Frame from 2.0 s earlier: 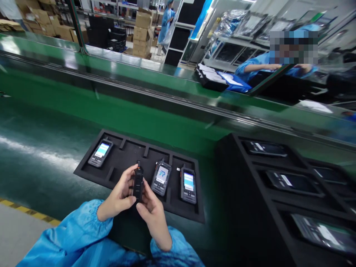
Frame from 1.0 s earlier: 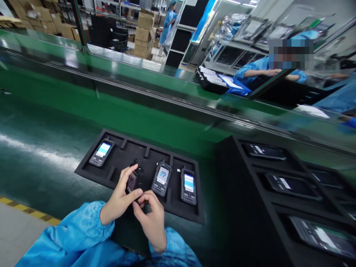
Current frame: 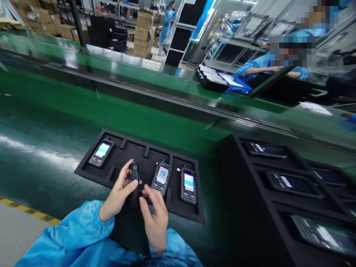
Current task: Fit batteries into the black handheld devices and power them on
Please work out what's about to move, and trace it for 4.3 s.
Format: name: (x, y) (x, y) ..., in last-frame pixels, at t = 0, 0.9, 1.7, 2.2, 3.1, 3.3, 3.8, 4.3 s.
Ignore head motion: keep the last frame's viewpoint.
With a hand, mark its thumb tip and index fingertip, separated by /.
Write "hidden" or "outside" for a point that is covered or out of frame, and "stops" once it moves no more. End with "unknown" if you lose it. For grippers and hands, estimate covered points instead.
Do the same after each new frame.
left hand: (136, 178)/(130, 160) (140, 195)/(134, 163) (141, 195)/(133, 165) (140, 197)/(132, 165) (138, 194)/(133, 161) (138, 193)/(133, 162) (140, 197)/(133, 163) (141, 197)/(134, 164)
right hand: (142, 197)/(143, 184) (135, 202)/(141, 179) (135, 203)/(140, 179) (133, 209)/(141, 180) (138, 205)/(141, 179) stops

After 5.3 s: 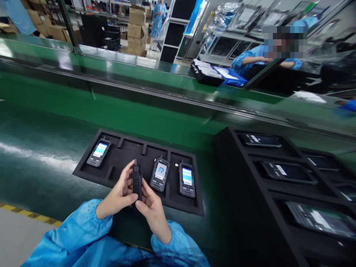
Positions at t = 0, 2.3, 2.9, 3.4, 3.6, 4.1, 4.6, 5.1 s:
black handheld device: (137, 182) (137, 186) (137, 186) (135, 181) (127, 163) (130, 163) (127, 159) (127, 159)
black handheld device: (160, 174) (160, 174) (160, 174) (160, 174) (160, 174) (156, 174) (135, 176) (132, 175)
right hand: (136, 201)/(140, 175) (132, 208)/(139, 177) (132, 207)/(140, 177) unknown

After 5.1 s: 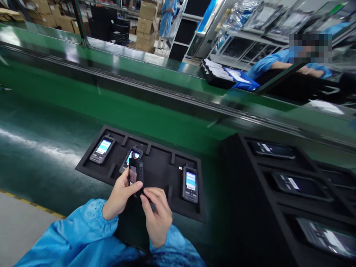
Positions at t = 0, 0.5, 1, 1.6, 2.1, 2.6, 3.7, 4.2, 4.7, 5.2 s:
black handheld device: (136, 176) (136, 176) (137, 177) (139, 179) (140, 181) (139, 181) (139, 181) (148, 182) (156, 175) (156, 175)
black handheld device: (190, 184) (190, 184) (190, 184) (190, 184) (190, 184) (190, 184) (190, 184) (190, 184) (190, 184) (183, 182)
left hand: (142, 180)/(138, 172) (142, 181)/(138, 174) (139, 178)/(136, 163) (141, 190)/(129, 157) (143, 194)/(133, 160) (143, 194)/(133, 162) (142, 192)/(133, 158) (144, 189)/(133, 161) (141, 187)/(136, 164) (141, 187)/(139, 167)
right hand: (144, 196)/(143, 192) (143, 196)/(144, 192) (143, 196)/(144, 180) (140, 199)/(145, 177) (140, 199)/(145, 177) (139, 200)/(144, 178) (138, 201)/(143, 176) (153, 192)/(149, 176) (169, 178)/(176, 167) (177, 184)/(190, 174)

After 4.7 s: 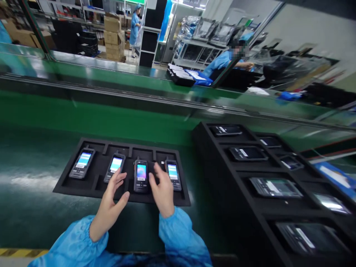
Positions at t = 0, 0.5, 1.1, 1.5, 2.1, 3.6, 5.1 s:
black handheld device: (173, 175) (166, 175) (126, 187) (118, 180) (115, 181) (117, 182) (121, 186)
left hand: (126, 190)/(118, 169) (127, 189)/(122, 171) (121, 182)/(124, 173) (112, 174)/(117, 168) (120, 181)/(115, 175) (120, 182)/(119, 174) (125, 199)/(111, 166)
right hand: (152, 174)/(158, 163) (162, 179)/(171, 166) (126, 197)/(137, 173) (129, 195)/(132, 181) (127, 200)/(127, 193) (126, 200)/(123, 186) (123, 205)/(129, 178)

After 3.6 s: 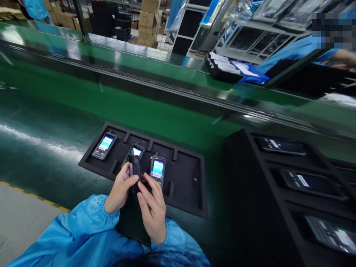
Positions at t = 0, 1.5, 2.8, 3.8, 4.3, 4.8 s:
black handheld device: (136, 174) (139, 178) (183, 177) stops
left hand: (139, 174)/(137, 165) (141, 192)/(131, 156) (108, 157)/(92, 141) (103, 161)/(105, 154) stops
right hand: (141, 193)/(141, 179) (138, 198)/(147, 172) (190, 180)/(193, 173) (188, 192)/(188, 187) stops

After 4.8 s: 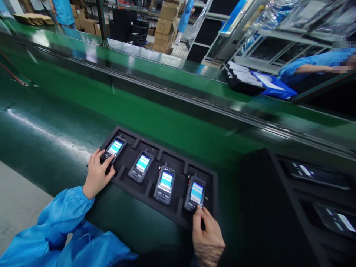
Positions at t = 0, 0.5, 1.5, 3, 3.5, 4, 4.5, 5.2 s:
left hand: (111, 165)/(114, 156) (111, 165)/(113, 157) (120, 154)/(118, 141) (116, 157)/(115, 148) (115, 156)/(115, 147) (133, 182)/(138, 175) (135, 185)/(141, 176) (136, 184)/(142, 175)
right hand: (196, 212)/(195, 207) (196, 212)/(195, 207) (200, 198)/(206, 189) (204, 203)/(205, 194) (202, 205)/(200, 196) (180, 204)/(176, 194) (172, 203)/(167, 194) (172, 203)/(167, 194)

